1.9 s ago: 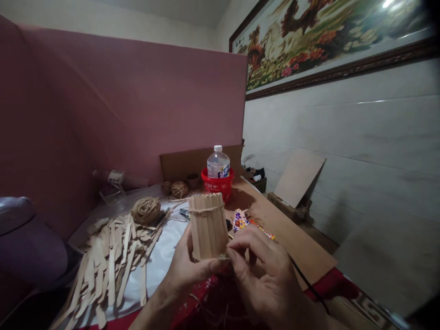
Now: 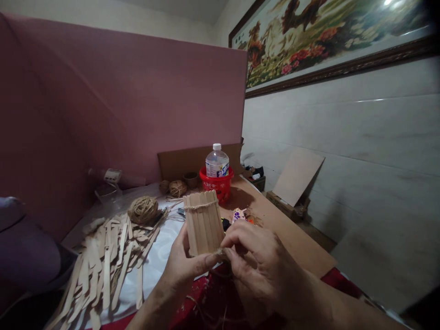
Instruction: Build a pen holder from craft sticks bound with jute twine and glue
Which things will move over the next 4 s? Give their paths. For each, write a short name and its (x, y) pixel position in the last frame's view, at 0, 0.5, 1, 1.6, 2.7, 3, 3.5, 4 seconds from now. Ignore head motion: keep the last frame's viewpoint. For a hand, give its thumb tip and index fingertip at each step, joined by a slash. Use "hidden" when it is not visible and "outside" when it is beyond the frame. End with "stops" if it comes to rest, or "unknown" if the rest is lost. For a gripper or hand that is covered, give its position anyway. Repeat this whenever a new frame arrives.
jute twine strand: (222, 252) (220, 260) (232, 240) (230, 241) (222, 252) (222, 252) (219, 239) (210, 250)
left hand: (222, 254)/(209, 222) (221, 254)/(210, 221) (209, 246)/(209, 219) (210, 244)/(211, 219) (219, 255)/(212, 222) (223, 252)/(211, 223) (203, 235)/(208, 221) (203, 240)/(207, 221)
right hand: (232, 250)/(227, 255) (226, 251)/(226, 257) (254, 198)/(252, 201) (243, 238)/(240, 252) (228, 247)/(228, 257) (232, 248)/(230, 259) (233, 232)/(224, 245) (217, 257)/(209, 257)

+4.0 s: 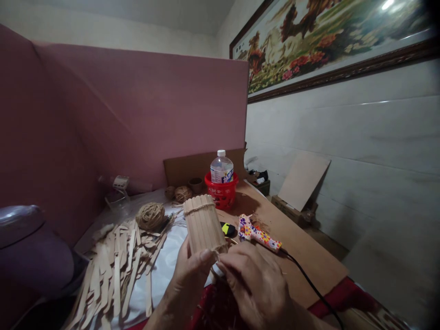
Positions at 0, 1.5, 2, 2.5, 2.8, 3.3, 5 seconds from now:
craft-stick pen holder: (204, 227) (168, 216) (177, 216) (182, 217) (184, 216) (184, 217) (192, 232)
gold-handled scissors: hidden hidden (227, 249) (229, 249) (230, 249) (231, 250) (208, 275)
left hand: (212, 247)/(214, 227) (169, 224)/(174, 219) (185, 234)/(181, 208) (195, 242)/(188, 210) (192, 243)/(189, 208) (198, 249)/(190, 210) (197, 270)/(196, 215)

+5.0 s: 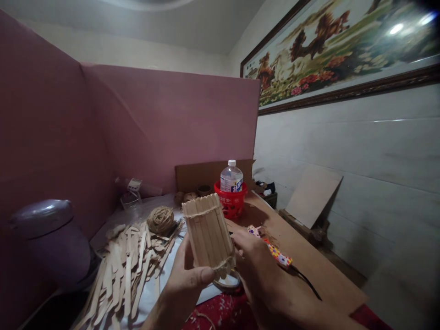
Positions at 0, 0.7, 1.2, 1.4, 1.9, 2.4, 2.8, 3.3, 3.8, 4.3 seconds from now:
craft-stick pen holder: (208, 236) (208, 229) (194, 221) (193, 220) (189, 220) (193, 219) (196, 219) (194, 218) (192, 217) (185, 214)
gold-handled scissors: (225, 280) (225, 280) (213, 264) (211, 262) (255, 261) (242, 257) (243, 259) (242, 260) (237, 255) (234, 252)
left hand: (215, 270)/(211, 219) (224, 260)/(218, 231) (195, 236)/(193, 213) (194, 235)/(192, 211) (193, 237)/(187, 212) (207, 245)/(195, 212) (207, 247)/(198, 216) (205, 247)/(196, 214) (196, 239)/(190, 209) (185, 236)/(185, 207)

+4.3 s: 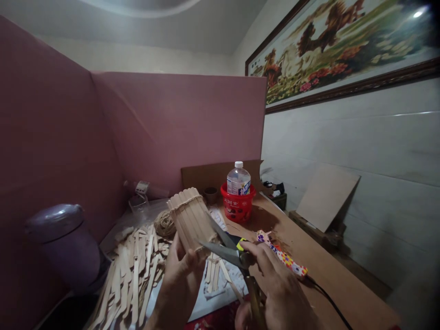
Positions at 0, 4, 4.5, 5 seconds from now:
craft-stick pen holder: (191, 221) (197, 230) (184, 226) (170, 221)
gold-handled scissors: (243, 261) (225, 295) stops
left hand: (192, 245)/(191, 212) (216, 248)/(178, 224) unknown

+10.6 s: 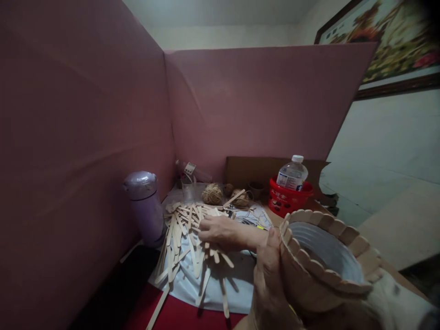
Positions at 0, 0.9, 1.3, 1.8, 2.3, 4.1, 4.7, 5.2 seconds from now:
craft-stick pen holder: (327, 261) (331, 267) (333, 268) (333, 275) (350, 286) (212, 196) (234, 200) (241, 204)
black and yellow utility knife: (258, 226) (258, 226) (258, 226) (258, 226) (258, 226) (289, 211) (286, 226) (286, 226)
small blue craft knife: hidden hidden hidden hidden hidden (264, 227) (252, 219) (281, 206)
pile of wooden craft sticks: (191, 238) (191, 240) (190, 234) (195, 229) (194, 229) (212, 244) stops
left hand: (325, 295)/(288, 238) (310, 295)/(269, 237) (312, 288)/(269, 237) (318, 293)/(272, 239) (350, 318)/(284, 247) (235, 206)/(211, 196) (239, 208)/(234, 200) (240, 214)/(244, 204)
right hand: (205, 244)/(204, 241) (183, 242)/(169, 240) (192, 240)/(188, 238) (202, 234)/(196, 224) (208, 237)/(201, 231) (292, 219)/(296, 223) (264, 241)/(261, 236) (286, 212)/(278, 208)

